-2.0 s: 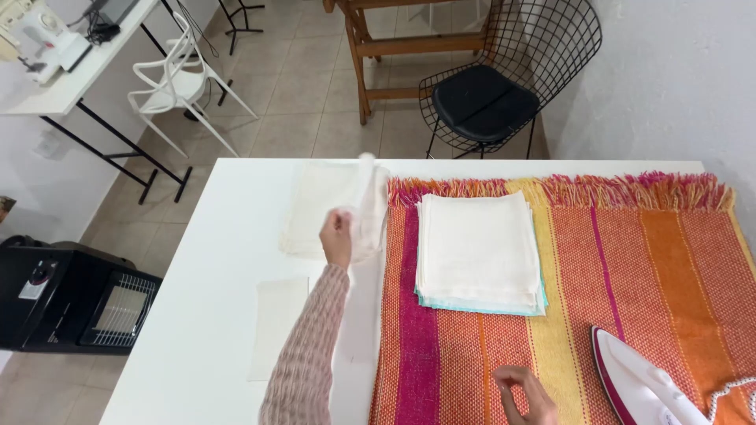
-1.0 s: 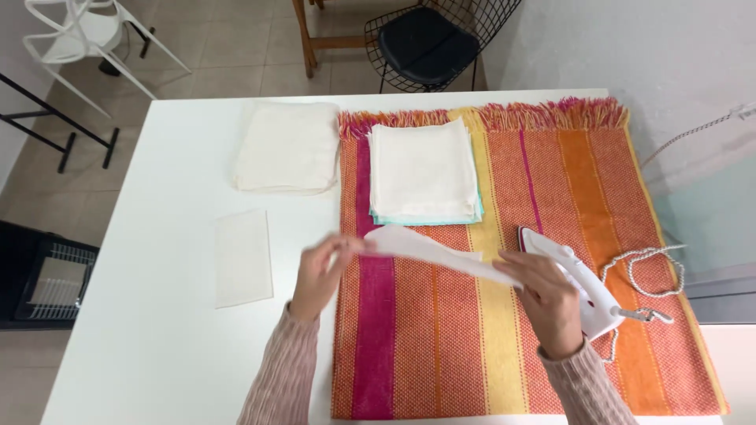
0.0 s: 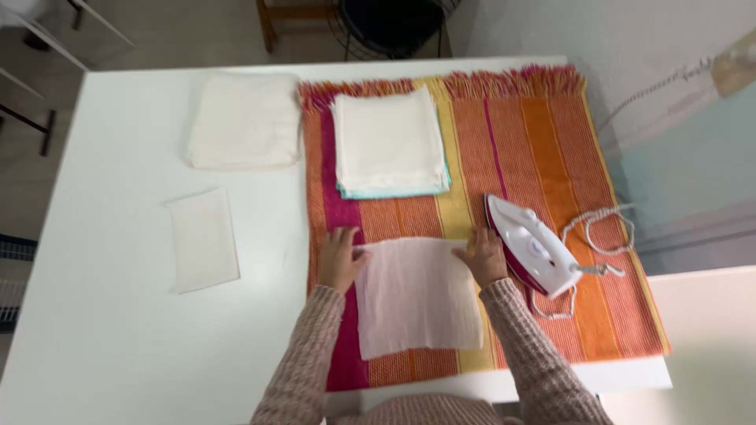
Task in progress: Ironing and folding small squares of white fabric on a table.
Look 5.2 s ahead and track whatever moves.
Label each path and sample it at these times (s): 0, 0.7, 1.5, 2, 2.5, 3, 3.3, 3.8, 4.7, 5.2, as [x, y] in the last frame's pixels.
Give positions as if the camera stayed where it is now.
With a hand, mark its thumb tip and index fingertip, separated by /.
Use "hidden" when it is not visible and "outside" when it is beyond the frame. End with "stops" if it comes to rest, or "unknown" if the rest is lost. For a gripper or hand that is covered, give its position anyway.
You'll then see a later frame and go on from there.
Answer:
thin white fabric square: [418, 295] [461, 241] [410, 262] [415, 280] [423, 284] stops
white and magenta corded iron: [533, 247] [533, 247] [533, 247] [533, 247] [534, 239] [492, 302] [482, 325] [470, 281] [408, 237] [409, 306]
left hand: [369, 253]/[360, 227] [413, 188]/[414, 184] [359, 295]/[345, 283] [375, 332]/[359, 318] [382, 265]/[360, 251] [455, 236]/[446, 224] [463, 226]/[462, 226] [405, 193]/[403, 181] [319, 254]/[310, 236] [310, 253]/[302, 234]
right hand: [453, 255]/[474, 230] [466, 310]/[465, 307] [463, 326]/[460, 320] [474, 335]/[472, 338] [535, 231]/[551, 223] [494, 311]/[504, 290] [481, 336]/[488, 315] [465, 282]/[473, 264] [394, 235]/[406, 217] [404, 322]/[406, 302]

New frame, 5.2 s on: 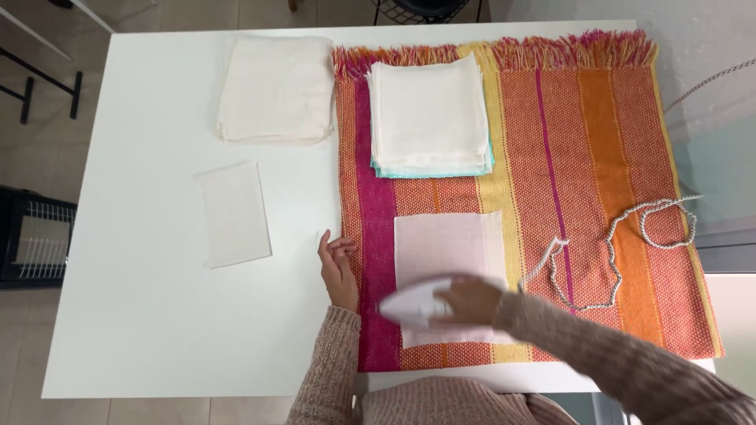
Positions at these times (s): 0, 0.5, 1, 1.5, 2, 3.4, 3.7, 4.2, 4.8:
white and magenta corded iron: [437, 303] [431, 253] [483, 246] [495, 241] [508, 320] [611, 270] stops
left hand: [337, 251]/[329, 230] [338, 253]/[330, 232] [377, 254]/[357, 232] [429, 260]/[415, 232] [390, 266]/[366, 244] [401, 229]/[403, 222] [396, 226]/[401, 221] [387, 228]/[397, 221] [504, 254]/[495, 219]
right hand: [433, 322]/[434, 300] [415, 253]/[430, 236] [471, 242]/[493, 227] [478, 226]/[498, 224] [492, 313]/[513, 307] [492, 227]/[493, 213] [495, 222]/[496, 216] [503, 223]/[500, 220] [505, 223]/[499, 222]

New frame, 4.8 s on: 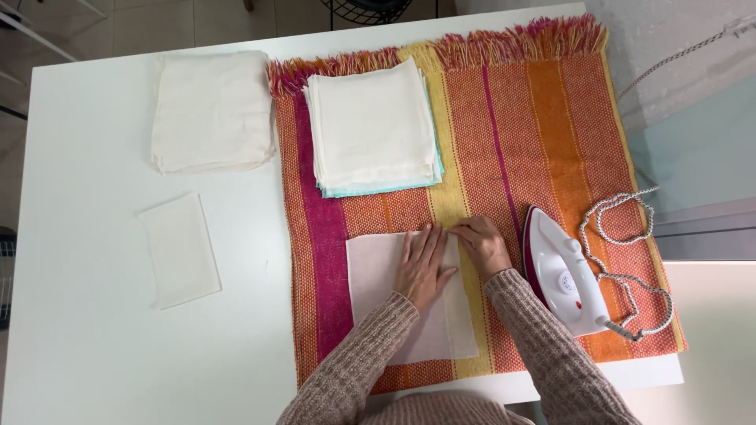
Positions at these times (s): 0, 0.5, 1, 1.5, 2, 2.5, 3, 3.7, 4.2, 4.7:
white and magenta corded iron: [565, 274] [562, 276] [508, 231] [493, 230] [475, 228] [455, 225] [435, 228] [413, 229] [393, 230] [387, 232]
left hand: [456, 266]/[444, 231] [454, 265]/[442, 229] [447, 264]/[440, 231] [410, 239]/[415, 222] [402, 238]/[406, 230] [360, 236]/[369, 232] [344, 242]/[352, 237] [342, 245]/[352, 240] [311, 252]/[317, 245] [306, 254]/[288, 228]
right hand: [458, 233]/[452, 232] [569, 273]/[594, 270] [508, 236]/[521, 215] [496, 236]/[504, 213] [480, 235]/[485, 211] [459, 234]/[470, 215] [434, 234]/[448, 216] [409, 234]/[420, 215] [384, 237]/[399, 221] [375, 237]/[393, 221]

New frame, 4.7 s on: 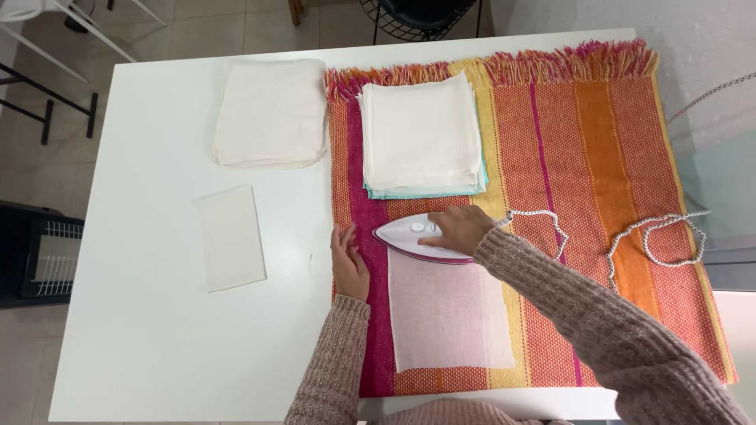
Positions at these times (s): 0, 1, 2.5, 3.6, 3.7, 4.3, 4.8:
thin white fabric square: [448, 306] [448, 306] [448, 306] [453, 311] [451, 312] [513, 320] [445, 295]
white and magenta corded iron: [430, 237] [500, 243] [461, 256] [591, 265] stops
left hand: [351, 252]/[336, 225] [371, 259]/[387, 234] [371, 263]/[388, 242] [482, 263]/[470, 251] [482, 257]/[477, 247] [438, 300]/[439, 290] [399, 341]/[396, 334]
right hand: [420, 241]/[437, 227] [492, 242]/[508, 228] [451, 254]/[472, 241] [524, 314]/[540, 293] [508, 313]/[533, 287] [569, 301]/[570, 282] [423, 241]/[418, 228]

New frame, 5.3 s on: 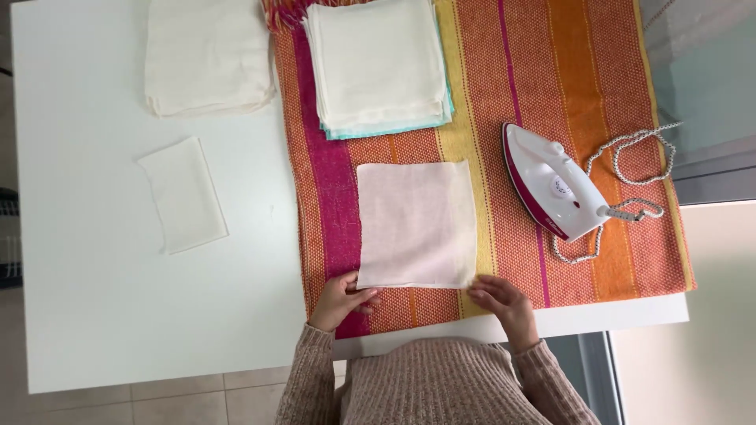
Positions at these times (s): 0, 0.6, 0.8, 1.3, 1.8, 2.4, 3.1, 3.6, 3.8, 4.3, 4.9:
thin white fabric square: [417, 226] [423, 238] [424, 245] [423, 253] [420, 246] [422, 248] [425, 245] stops
white and magenta corded iron: [554, 184] [554, 184] [554, 184] [554, 184] [554, 184] [554, 184] [554, 184] [554, 184] [554, 184] [533, 192] [520, 183]
left hand: [375, 291]/[375, 281] [381, 302]/[380, 306] [379, 307]/[376, 312] [372, 201]/[369, 194] [362, 192]/[366, 188] [357, 197]/[365, 191] [433, 210]/[441, 189] [469, 225]/[466, 188] [468, 227]/[465, 189] [469, 231]/[467, 191] [436, 200]/[443, 177]
right hand: [476, 295]/[482, 278] [478, 295]/[481, 296] [479, 294]/[477, 287] [461, 185]/[464, 174] [462, 181]/[464, 177] [469, 185]/[466, 184] [468, 185]/[465, 183] [471, 186]/[466, 181] [528, 153]/[528, 146] [537, 192]/[552, 181] [521, 195]/[530, 173]

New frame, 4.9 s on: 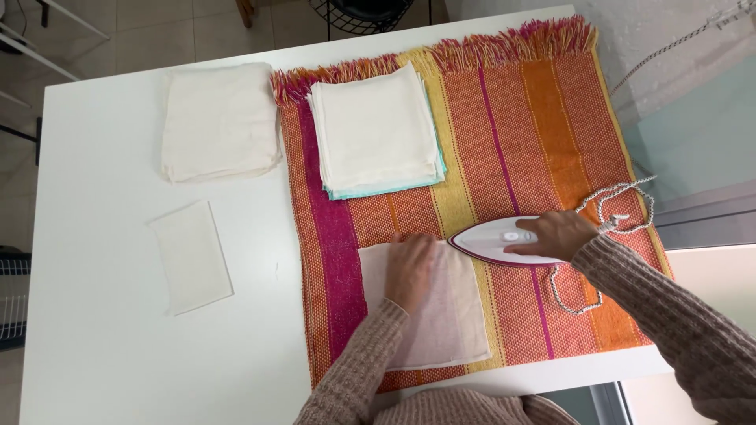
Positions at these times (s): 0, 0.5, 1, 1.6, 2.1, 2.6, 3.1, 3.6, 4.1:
white and magenta corded iron: [510, 240] [514, 235] [506, 232] [490, 236] [475, 234] [460, 233] [438, 234] [411, 239] [406, 241]
left hand: [431, 256]/[436, 234] [424, 246]/[435, 238] [422, 248]/[437, 237] [419, 244]/[425, 238] [404, 245]/[410, 241] [367, 250]/[373, 245] [361, 252]/[366, 246] [338, 257]/[341, 241] [336, 269]/[342, 241]
right hand: [512, 251]/[520, 229] [521, 245]/[529, 223] [514, 244]/[521, 221] [495, 246]/[501, 225] [477, 246]/[487, 226] [461, 243]/[472, 224] [433, 242]/[449, 224] [401, 248]/[418, 229] [396, 243]/[412, 228]

